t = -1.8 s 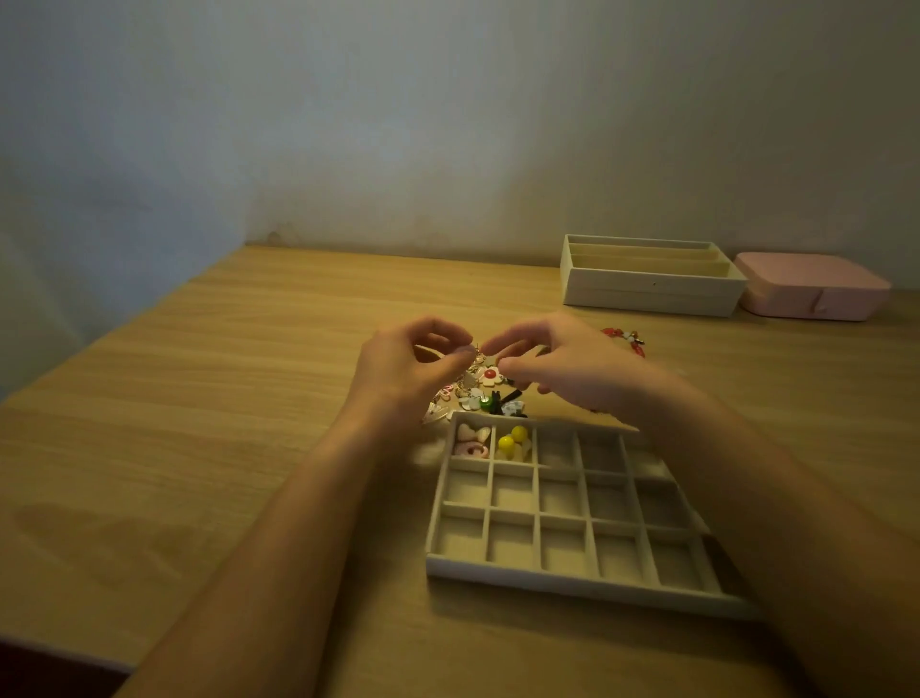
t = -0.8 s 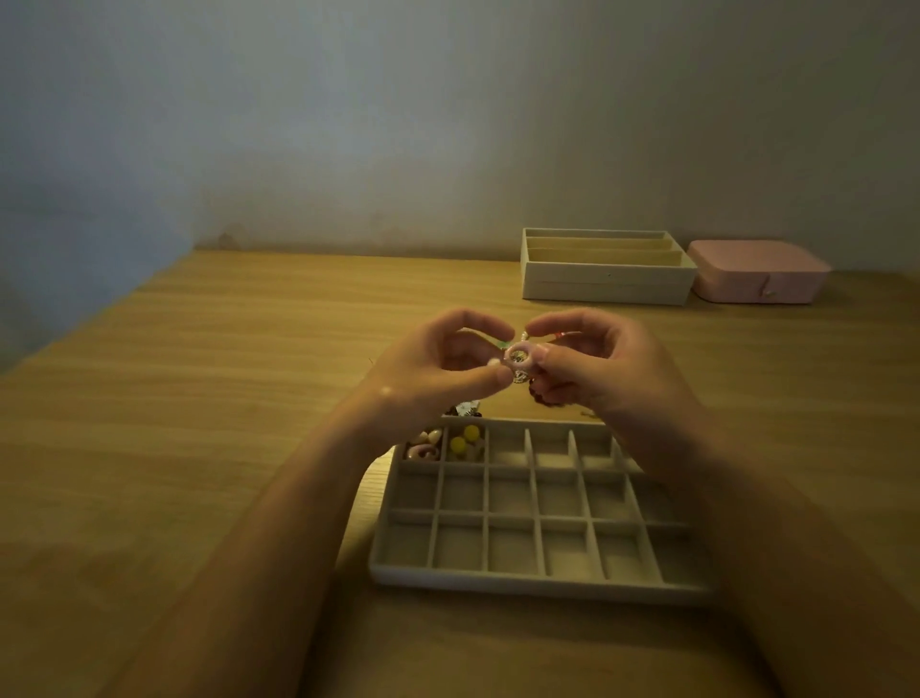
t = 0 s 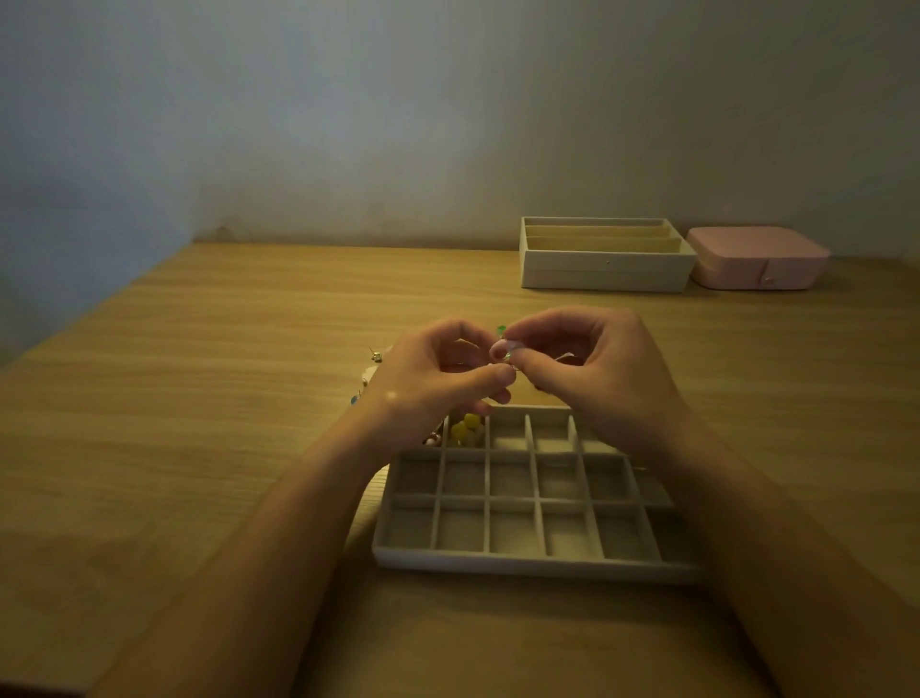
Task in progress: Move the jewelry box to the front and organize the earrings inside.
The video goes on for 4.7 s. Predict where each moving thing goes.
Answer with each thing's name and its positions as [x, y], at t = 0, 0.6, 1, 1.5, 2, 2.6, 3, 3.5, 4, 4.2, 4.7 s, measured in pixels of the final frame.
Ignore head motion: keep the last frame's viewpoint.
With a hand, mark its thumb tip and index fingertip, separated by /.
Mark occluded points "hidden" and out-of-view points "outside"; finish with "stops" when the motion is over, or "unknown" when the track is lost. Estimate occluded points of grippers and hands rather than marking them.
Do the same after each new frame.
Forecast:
pink hoop earring with cream heart: [503, 351] [500, 369] [501, 377] [510, 391] [508, 388] [517, 429] [513, 425] [511, 426] stops
left hand: [512, 376]/[507, 352] [494, 353]/[499, 333] [498, 365]/[507, 346] [511, 383]/[507, 352] [507, 396]/[504, 377] [517, 432]/[520, 424] [517, 424]/[518, 421] [495, 416]/[514, 430] [492, 417]/[515, 430] [490, 417]/[513, 431] [417, 340]/[445, 341]
right hand: [508, 352]/[503, 334] [499, 385]/[505, 362] [502, 358]/[508, 351] [511, 371]/[507, 359] [523, 371]/[517, 365] [515, 411]/[515, 414] [507, 412]/[509, 411] [506, 410]/[509, 413] [512, 408]/[522, 408] [500, 405]/[527, 406] [503, 369]/[521, 389]

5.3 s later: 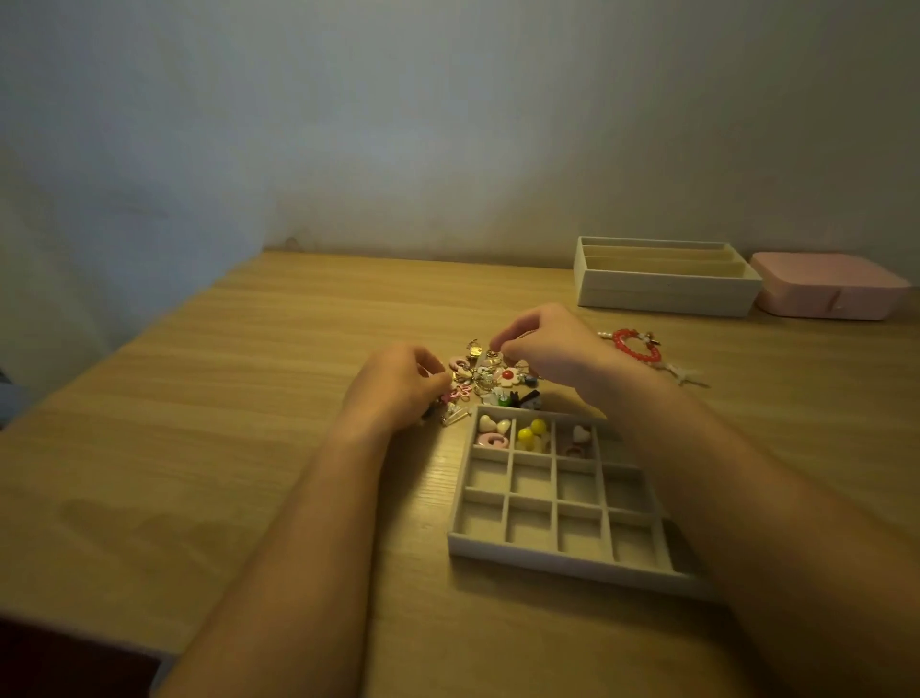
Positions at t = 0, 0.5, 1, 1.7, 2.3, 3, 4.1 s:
pink hoop earring with cream heart: hidden hidden [443, 368] [545, 330] [573, 370] [578, 400] [567, 441]
left hand: [450, 373]/[447, 374] [436, 360]/[440, 371] [428, 348]/[435, 353] [535, 343]/[538, 342] [558, 360]/[556, 358] [563, 379]/[563, 379] [570, 420]/[569, 418]
right hand: [506, 348]/[487, 349] [460, 350]/[450, 346] [443, 362]/[449, 360] [545, 335]/[543, 312] [576, 379]/[569, 350] [584, 402]/[591, 402] [583, 433]/[577, 435]

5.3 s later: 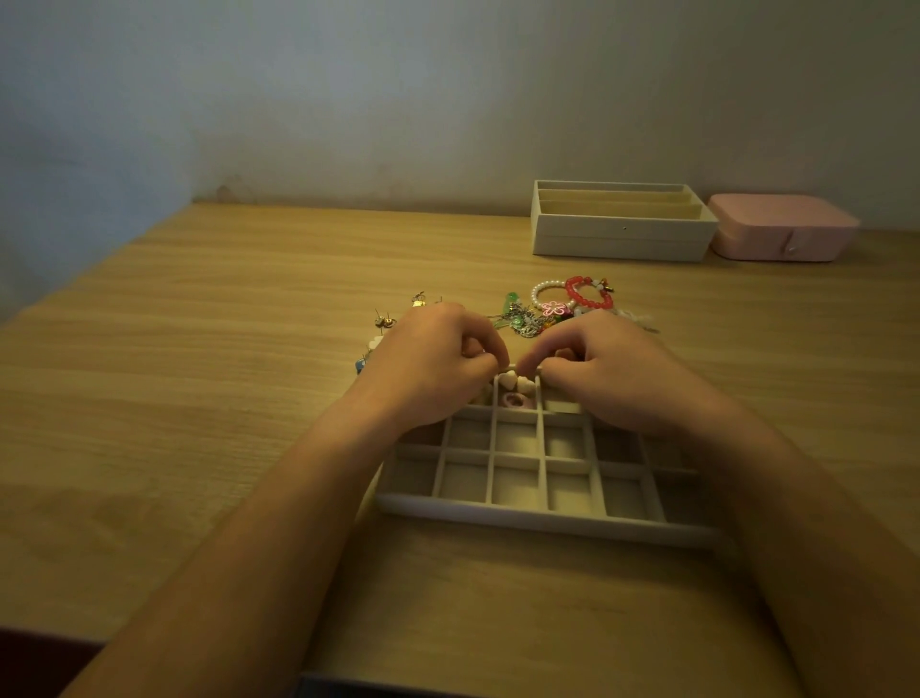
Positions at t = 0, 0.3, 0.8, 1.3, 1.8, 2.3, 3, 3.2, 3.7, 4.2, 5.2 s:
white flower earring with red center and blue bead: hidden hidden hidden [382, 346] hidden hidden [490, 270] [508, 256] [543, 319] [570, 380] [560, 400]
left hand: [494, 352]/[515, 363] [495, 355]/[518, 369] [494, 354]/[519, 370] [374, 290]/[399, 288] [394, 323]/[384, 325] [398, 310]/[385, 300] [457, 270]/[492, 288] [483, 284]/[497, 289] [523, 326]/[529, 303] [552, 357]/[553, 333] [547, 372]/[565, 359]
right hand: [533, 355]/[506, 373] [533, 361]/[508, 375] [535, 356]/[513, 375] [515, 326]/[492, 331] [425, 296]/[405, 293] [415, 289]/[401, 283] [494, 279]/[487, 259] [511, 267]/[508, 247] [558, 316]/[545, 323] [565, 379]/[568, 365] [555, 382]/[545, 381]

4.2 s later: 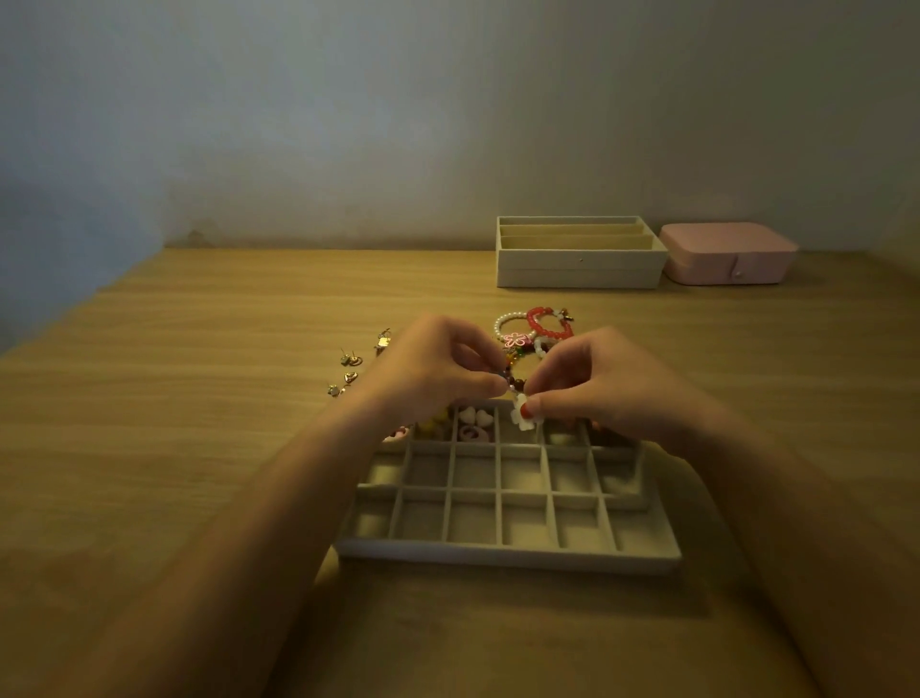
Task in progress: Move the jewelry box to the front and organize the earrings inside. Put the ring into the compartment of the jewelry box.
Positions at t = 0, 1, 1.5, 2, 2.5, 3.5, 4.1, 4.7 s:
white flower earring with red center and blue bead: [525, 412] [518, 431] stops
white flower earring with red center and blue bead: [419, 364] [419, 364] [419, 364] [419, 364] [419, 364] hidden [432, 336] [489, 330]
left hand: [508, 390]/[507, 367] [504, 405]/[521, 391] [512, 415]/[524, 402] [508, 402]/[517, 401] [431, 332]/[441, 334] [368, 343]/[384, 338] [373, 318]/[384, 306] [483, 316]/[484, 305]
right hand: [520, 411]/[523, 397] [513, 414]/[505, 412] [525, 414]/[505, 421] [528, 409]/[504, 417] [513, 370]/[492, 386] [403, 369]/[409, 355] [416, 346]/[414, 328] [485, 335]/[480, 320]

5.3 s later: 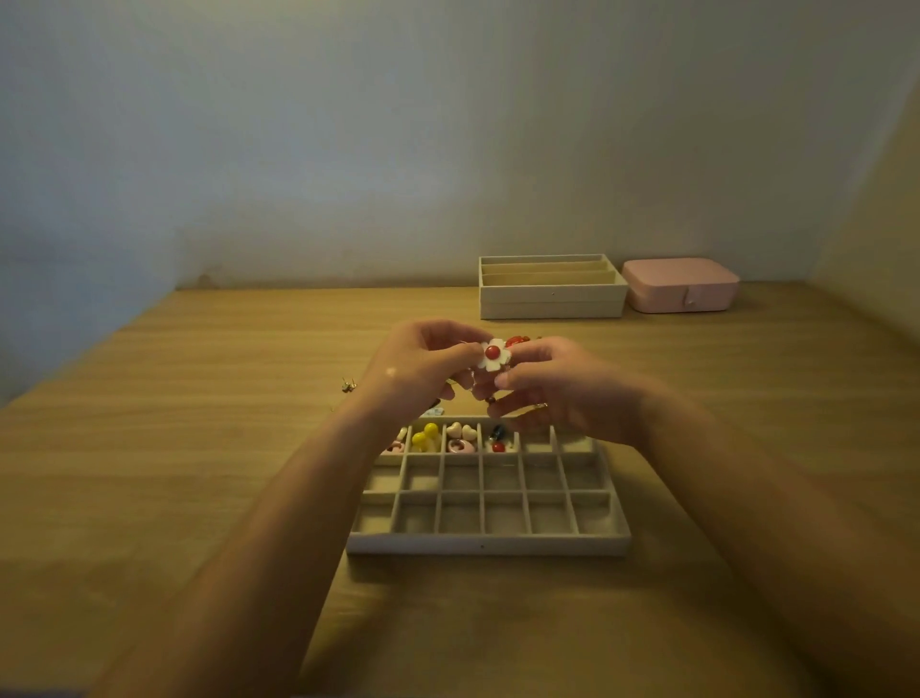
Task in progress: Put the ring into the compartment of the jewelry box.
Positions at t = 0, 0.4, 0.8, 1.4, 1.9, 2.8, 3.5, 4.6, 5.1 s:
white flower earring with red center and blue bead: [493, 353] [480, 375] [492, 394] [514, 402] [522, 405] [502, 437] [496, 444] stops
left hand: [481, 344]/[490, 339] [473, 372]/[473, 361] [485, 393]/[486, 383] [488, 406]/[492, 407] [516, 427]/[496, 417] [487, 421]/[493, 423] [485, 421]/[492, 428] [491, 422]/[497, 422] [492, 424]/[498, 427]
right hand: [488, 382]/[477, 377] [507, 363]/[500, 362] [503, 391]/[499, 380] [521, 393]/[514, 387] [531, 395]/[524, 391] [498, 419]/[494, 420] [477, 437]/[487, 414] [492, 429]/[497, 427] [503, 415]/[501, 422]

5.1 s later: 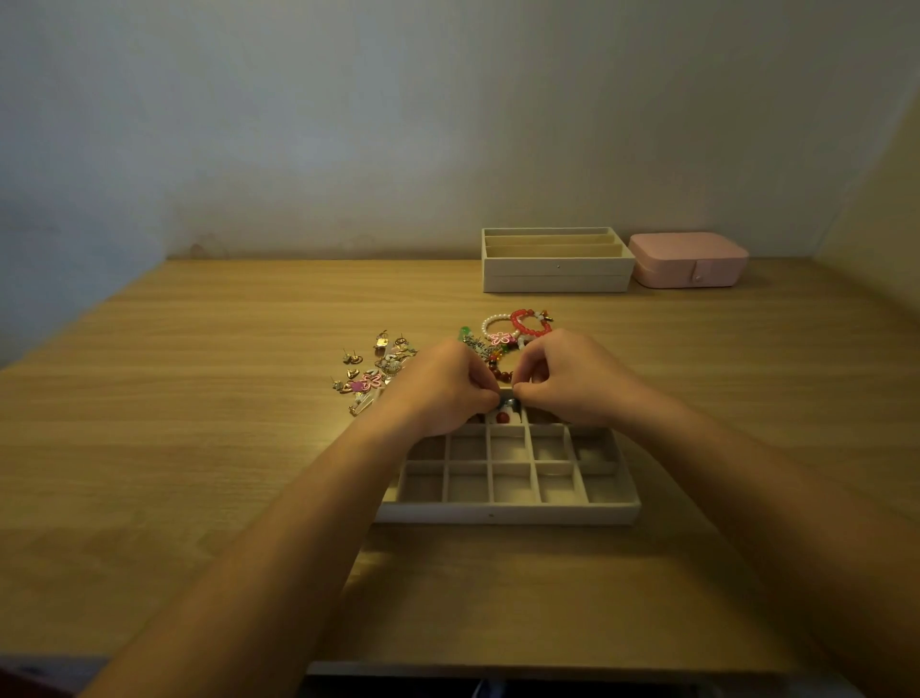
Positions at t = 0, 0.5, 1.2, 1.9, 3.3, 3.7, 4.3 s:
left hand: [499, 396]/[505, 398] [488, 383]/[500, 387] [490, 379]/[509, 386] [495, 395]/[512, 403] [486, 403]/[506, 414] stops
right hand: [510, 386]/[508, 393] [514, 382]/[499, 392] [515, 387]/[493, 395] [504, 406]/[490, 402] [502, 406]/[498, 399] stops

